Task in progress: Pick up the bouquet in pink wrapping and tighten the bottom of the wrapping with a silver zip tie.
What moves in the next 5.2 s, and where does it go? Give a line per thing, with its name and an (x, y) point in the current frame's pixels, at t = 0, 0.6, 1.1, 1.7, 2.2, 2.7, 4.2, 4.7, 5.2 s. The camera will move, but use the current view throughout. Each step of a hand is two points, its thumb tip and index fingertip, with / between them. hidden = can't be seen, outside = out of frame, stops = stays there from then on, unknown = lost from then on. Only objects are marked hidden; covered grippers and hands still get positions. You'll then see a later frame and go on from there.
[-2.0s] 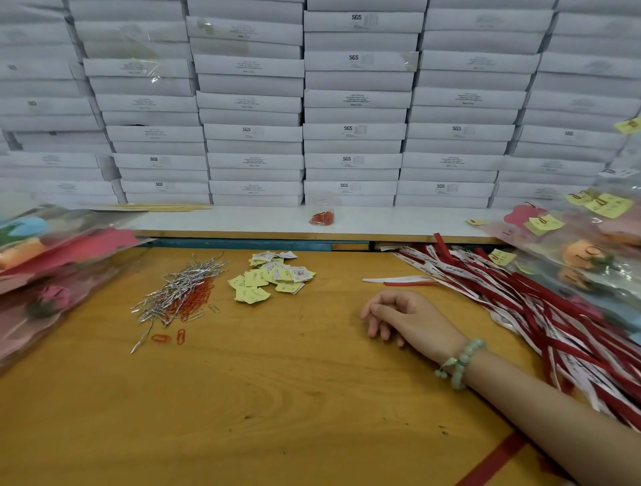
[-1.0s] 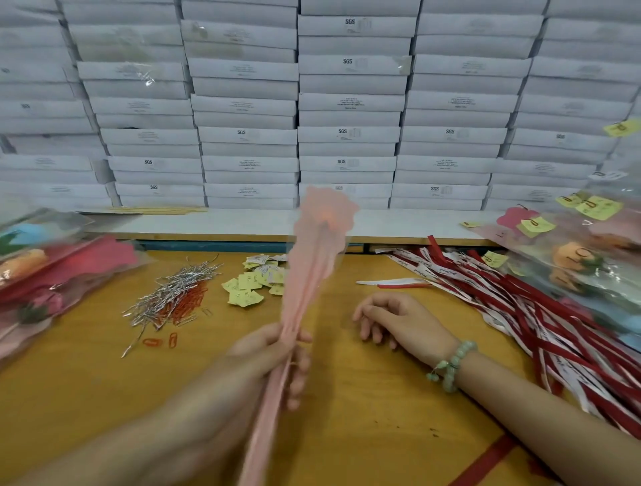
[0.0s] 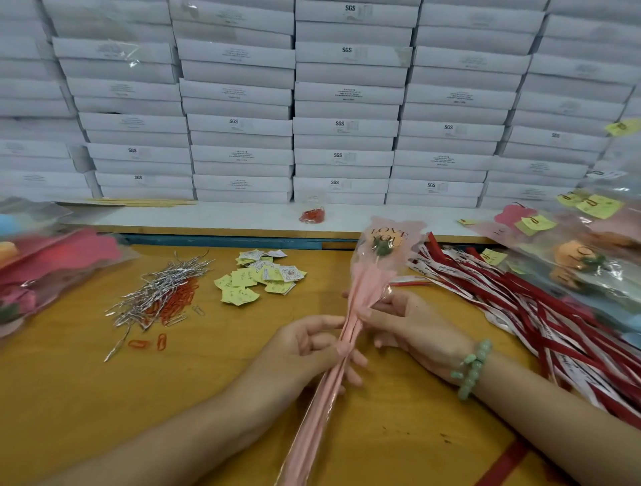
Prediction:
orange rose bouquet in pink wrapping: (351, 329) (352, 332) (342, 333) (346, 335) (343, 337) (347, 339) hidden hidden (354, 365)
left hand: (353, 347)/(356, 321) (353, 343)/(355, 336) (350, 345)/(345, 329) (346, 343)/(361, 343) (345, 352)/(347, 347) (348, 357)/(338, 342) unknown
right hand: (356, 316)/(345, 302) (351, 322)/(349, 318) (352, 329)/(341, 325) (353, 330)/(343, 325) (352, 335)/(345, 329) (350, 341)/(334, 317) unknown

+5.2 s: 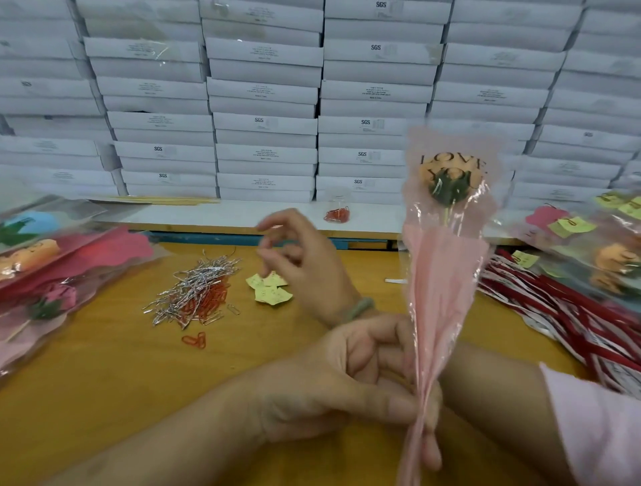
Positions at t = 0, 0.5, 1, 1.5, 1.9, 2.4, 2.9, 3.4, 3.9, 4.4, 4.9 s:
orange rose bouquet in pink wrapping: (427, 371) (374, 320) (374, 322) (380, 330) (383, 334) (387, 332) (379, 327) (376, 326) (380, 329) (386, 334) (379, 333)
silver twist tie: hidden (415, 307) (396, 320) (389, 329) (393, 333) (396, 330) (392, 325) (387, 324) (386, 328) (391, 334) (386, 336)
left hand: (408, 390)/(432, 345) (376, 333)/(369, 316) (377, 338)/(369, 317) (382, 341)/(374, 322) (388, 344)/(376, 328) (389, 336)/(390, 328) (374, 328)/(375, 328) (368, 329)/(372, 325) (373, 328)/(376, 327) (386, 345)/(387, 332) (389, 328)/(395, 335)
right hand: (262, 255)/(260, 237) (401, 310)/(397, 299) (401, 323)/(386, 318) (387, 333)/(381, 334) (388, 339)/(385, 336) (392, 332)/(387, 329) (394, 330)/(394, 320) (395, 318)/(391, 311) (395, 332)/(395, 312) (392, 336)/(399, 317) (384, 349)/(397, 328)

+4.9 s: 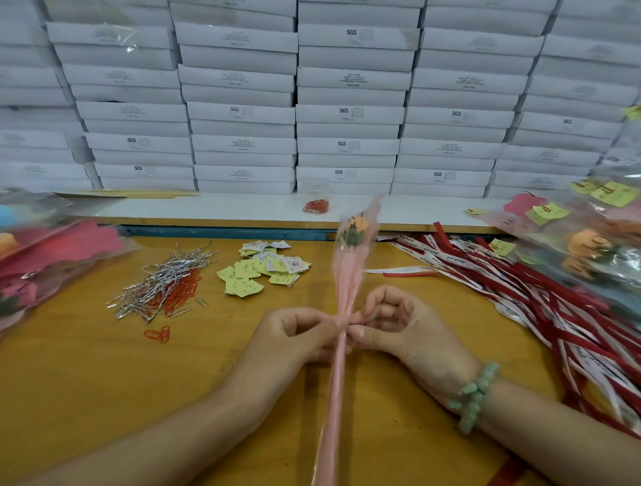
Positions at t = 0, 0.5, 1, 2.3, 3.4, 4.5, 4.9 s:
white printed ribbon: (411, 270) (411, 270) (411, 270) (411, 270) (411, 270) (444, 272) (439, 281)
left hand: (349, 317)/(358, 324) (350, 330)/(352, 328) (343, 323)/(349, 320) (348, 325)/(350, 318) (350, 334)/(336, 318) (354, 343)/(339, 304) (352, 340)/(340, 307)
right hand: (348, 339)/(362, 317) (348, 328)/(349, 319) (346, 326)/(343, 325) (348, 332)/(354, 329) (325, 353)/(326, 363) (446, 281)/(441, 262) (441, 276)/(442, 279)

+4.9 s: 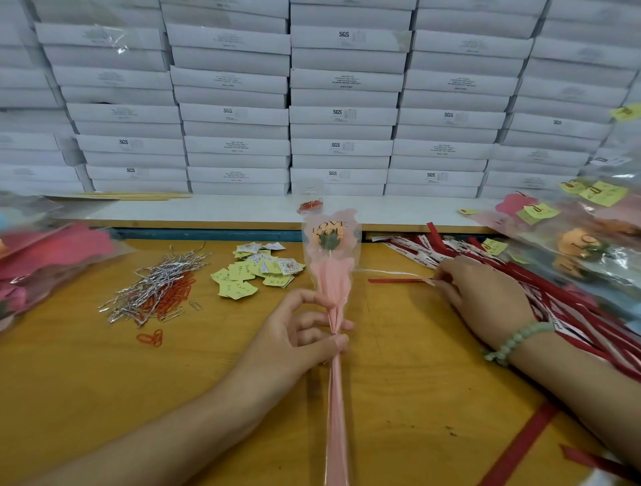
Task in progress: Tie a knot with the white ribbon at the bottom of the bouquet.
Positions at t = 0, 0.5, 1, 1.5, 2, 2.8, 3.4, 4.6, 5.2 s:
orange rose bouquet in pink wrapping: (335, 331) (335, 328) (329, 345) (337, 346) (337, 346) (337, 346) (337, 346) (324, 360) (336, 354)
silver twist tie: (335, 333) (332, 340) (329, 348) (335, 342) (335, 342) hidden hidden (306, 388) (328, 376)
white printed ribbon: (433, 282) (379, 354) (348, 359) (351, 346) (361, 356) (347, 312) (335, 316) (340, 320) (336, 327)
left hand: (345, 342)/(333, 308) (349, 338)/(337, 302) (329, 330)/(336, 315) (308, 253)/(316, 237) (325, 309)/(353, 247) (331, 315)/(372, 320) (345, 319)/(370, 332) (341, 319)/(361, 330) (349, 336)/(351, 321)
right hand: (434, 277)/(435, 279) (352, 352)/(347, 355) (350, 345)/(354, 344) (359, 316)/(366, 333) (369, 296)/(369, 352) (403, 244)/(345, 260) (411, 251)/(408, 234) (439, 229)/(403, 233) (360, 290)/(342, 332)

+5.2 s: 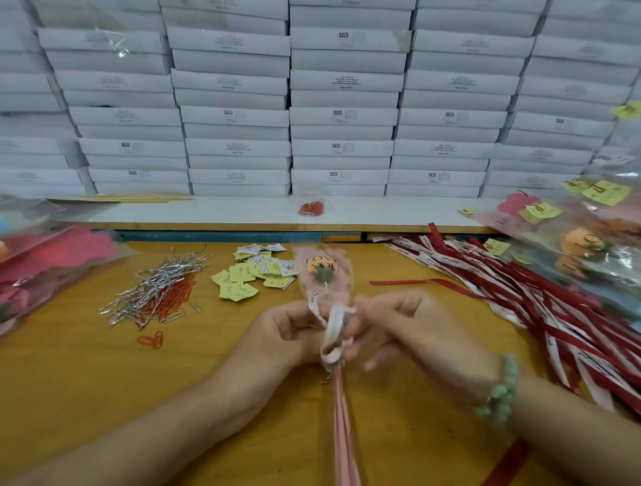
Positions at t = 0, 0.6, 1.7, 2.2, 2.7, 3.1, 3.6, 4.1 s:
white printed ribbon: (335, 329) (344, 341) (356, 348) (351, 339) (344, 342) (351, 335) (346, 342) (346, 348)
left hand: (348, 337)/(350, 323) (343, 343)/(346, 323) (348, 355)/(345, 338) (344, 345)/(342, 332) (337, 344)/(337, 331) (344, 350)/(339, 333) (315, 341)/(311, 339) (317, 318)/(312, 280)
right hand: (359, 292)/(341, 334) (333, 353)/(340, 328) (334, 346)/(339, 342) (339, 343)/(342, 329) (349, 335)/(353, 322) (381, 291)/(377, 279) (403, 306)/(392, 298) (386, 305)/(376, 296)

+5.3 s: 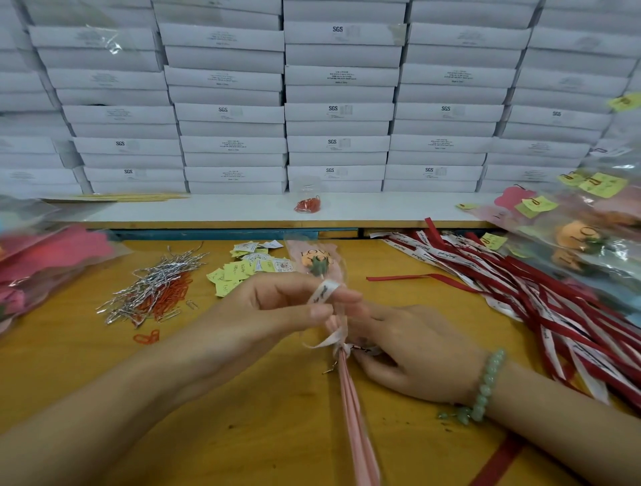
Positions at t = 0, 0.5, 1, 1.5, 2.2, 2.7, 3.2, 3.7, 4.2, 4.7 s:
orange rose bouquet in pink wrapping: (340, 350) (322, 362) (322, 362) (322, 362) (337, 353) (343, 352) (352, 347) (358, 345) (365, 342) (359, 339)
silver twist tie: (332, 367) hidden hidden hidden (325, 374) (331, 374) (344, 369) (351, 369) (363, 368) (355, 369)
white printed ribbon: (339, 339) (328, 356) (326, 346) (328, 350) (329, 351) (341, 339) (344, 334) (346, 338) (352, 341) (352, 344)
left hand: (333, 311)/(360, 299) (332, 316)/(339, 342) (353, 354)/(346, 352) (340, 316)/(322, 356) (331, 330)/(330, 322) (342, 343)/(343, 334) (339, 335)/(344, 329) (331, 340)/(329, 328) (328, 356)/(324, 337) (327, 376)/(319, 356)
right hand: (351, 355)/(346, 344) (349, 322)/(356, 324) (355, 291)/(332, 299) (334, 335)/(338, 327) (327, 342)/(332, 339) (336, 341)/(341, 318) (336, 336)/(344, 326) (356, 325)/(362, 313) (378, 321)/(377, 310) (382, 317)/(386, 305)

